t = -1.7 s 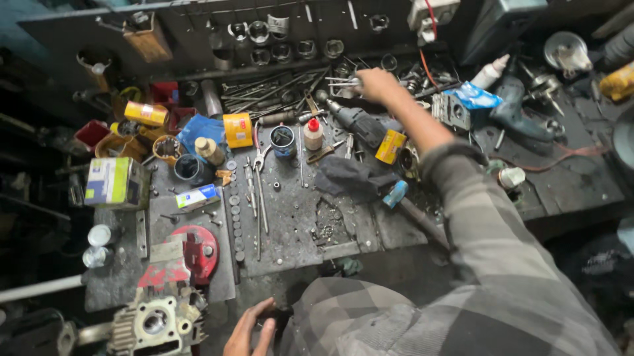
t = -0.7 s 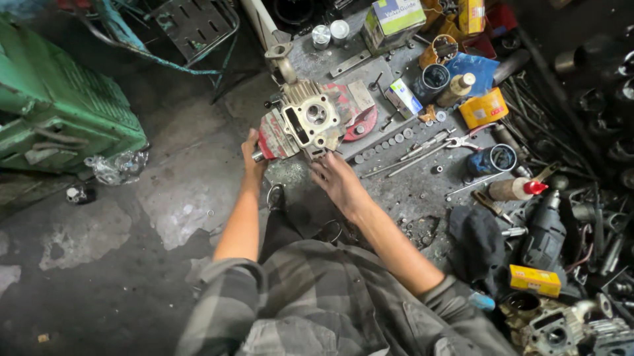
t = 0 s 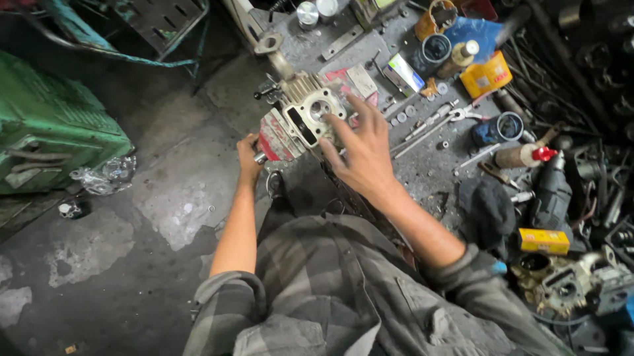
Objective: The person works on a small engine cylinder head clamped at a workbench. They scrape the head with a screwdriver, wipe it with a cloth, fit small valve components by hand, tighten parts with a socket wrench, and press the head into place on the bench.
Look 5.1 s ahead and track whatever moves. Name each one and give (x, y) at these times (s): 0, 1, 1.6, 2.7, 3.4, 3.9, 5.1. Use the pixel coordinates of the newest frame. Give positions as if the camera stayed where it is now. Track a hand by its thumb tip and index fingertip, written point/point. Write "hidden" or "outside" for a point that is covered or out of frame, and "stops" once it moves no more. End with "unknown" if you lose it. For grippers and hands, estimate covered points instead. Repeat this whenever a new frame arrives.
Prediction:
steel engine valve: hidden hidden hidden (342, 199) (329, 190) (337, 193) (339, 151)
left hand: (270, 131)/(270, 131) (265, 177)/(259, 172) (335, 201)/(335, 172) (339, 204)/(345, 200) (327, 196)/(334, 191) (334, 201)/(340, 194) (318, 164)/(316, 164)
right hand: (328, 144)/(335, 123) (403, 122)/(404, 132) (376, 140)/(386, 134) (438, 89)/(452, 69) (432, 63)/(440, 47) (430, 69)/(436, 51) (494, 122)/(409, 77)

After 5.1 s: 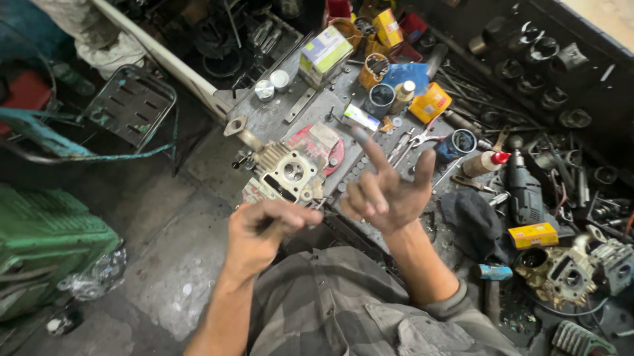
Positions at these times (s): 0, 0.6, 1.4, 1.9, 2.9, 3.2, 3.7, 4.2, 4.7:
steel engine valve: (315, 207) (318, 201) (322, 191) (333, 207) (335, 206) (349, 208) (341, 213) (333, 209) (319, 208)
left hand: (299, 223)/(297, 224) (335, 217)/(334, 217) (329, 201)/(310, 198) (342, 219)/(319, 207) (347, 214)/(325, 207) (355, 219)/(333, 210) (346, 222)/(327, 210) (339, 216)/(320, 207) (328, 205)/(312, 204)
right hand: (438, 151)/(356, 131) (393, 227)/(351, 181) (334, 217)/(337, 180) (344, 253)/(350, 174) (355, 230)/(363, 172) (419, 232)/(373, 187) (366, 232)/(366, 174) (353, 248)/(352, 193) (338, 242)/(334, 204)

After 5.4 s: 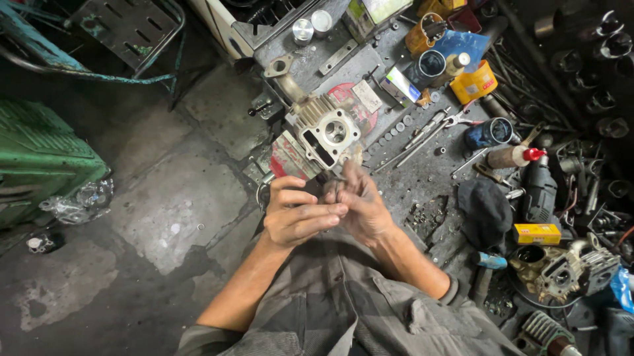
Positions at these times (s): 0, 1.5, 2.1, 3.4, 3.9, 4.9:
steel engine valve: (337, 201) (417, 142) (407, 150) (347, 118) (334, 131) hidden
left hand: (334, 214)/(336, 217) (318, 171)/(309, 161) (293, 181)/(285, 169) (332, 209)/(326, 200) (324, 215)/(316, 188) (347, 184)/(339, 140)
right hand: (344, 191)/(351, 179) (408, 148)/(423, 136) (397, 153)/(411, 144) (350, 124)/(359, 109) (336, 135)/(336, 120) (365, 167)/(353, 162)

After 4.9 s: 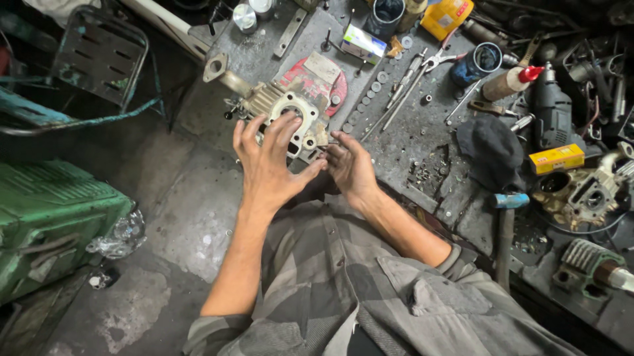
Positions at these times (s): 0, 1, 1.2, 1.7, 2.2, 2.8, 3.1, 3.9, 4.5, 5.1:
thin dark metal rod tool: (377, 123) (377, 123) (377, 123) (384, 119) (360, 148) (349, 149) (344, 149) (431, 144) hidden hidden
left hand: (322, 163)/(296, 121) (320, 163)/(299, 123) (320, 167)/(301, 125) (317, 165)/(304, 129) (343, 175)/(352, 163) (359, 182)/(360, 186) (350, 167)/(362, 164) (368, 198)/(364, 195) (318, 176)/(297, 120) (310, 169)/(308, 112)
right hand: (345, 138)/(332, 137) (330, 145)/(324, 136) (346, 143)/(351, 131) (373, 134)/(369, 125) (372, 176)/(380, 175) (398, 155)/(390, 149) (403, 173)/(395, 172) (466, 110)/(443, 103) (318, 151)/(310, 143) (319, 143)/(325, 139)

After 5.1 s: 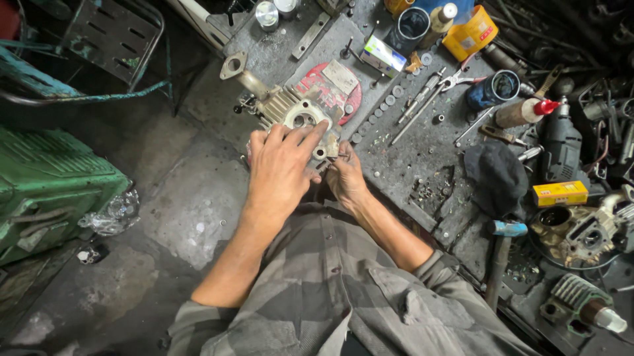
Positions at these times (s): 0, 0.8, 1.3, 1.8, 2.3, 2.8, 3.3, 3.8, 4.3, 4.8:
left hand: (319, 175)/(325, 120) (314, 178)/(318, 130) (333, 181)/(332, 141) (367, 188)/(376, 169) (346, 193)/(373, 176) (346, 194)/(371, 183) (339, 178)/(345, 161) (329, 183)/(314, 126) (322, 181)/(307, 130) (321, 184)/(309, 128)
right hand: (329, 150)/(336, 146) (345, 147)/(349, 136) (385, 159)/(389, 158) (376, 178)/(381, 173) (371, 177)/(375, 174) (366, 187)/(364, 181) (362, 165)/(363, 164) (331, 154)/(326, 140) (329, 158)/(322, 148) (328, 151)/(321, 144)

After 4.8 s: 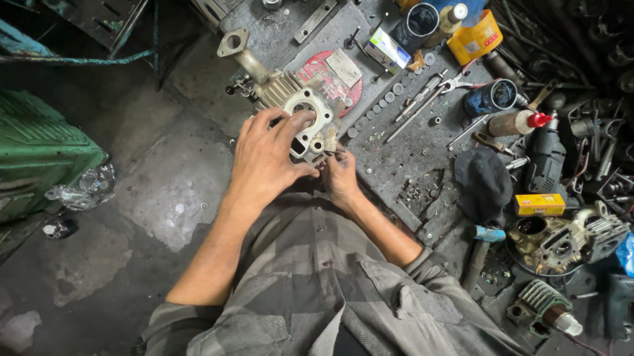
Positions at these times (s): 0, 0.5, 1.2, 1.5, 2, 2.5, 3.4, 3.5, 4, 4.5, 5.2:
left hand: (313, 177)/(307, 118) (260, 138)/(246, 125) (219, 76)/(209, 67) (259, 48)/outside (286, 41)/outside (165, 6)/(222, 16) (331, 200)/(304, 118) (338, 199)/(306, 120) (339, 189)/(311, 124) (329, 207)/(330, 193) (324, 200)/(329, 184)
right hand: (322, 143)/(316, 135) (335, 149)/(329, 137) (340, 168)/(341, 150) (340, 175)/(339, 161) (355, 165)/(352, 158) (337, 165)/(336, 153) (328, 167)/(320, 153) (327, 167)/(318, 154) (324, 166)/(319, 154) (329, 169)/(322, 157) (358, 154)/(360, 148)

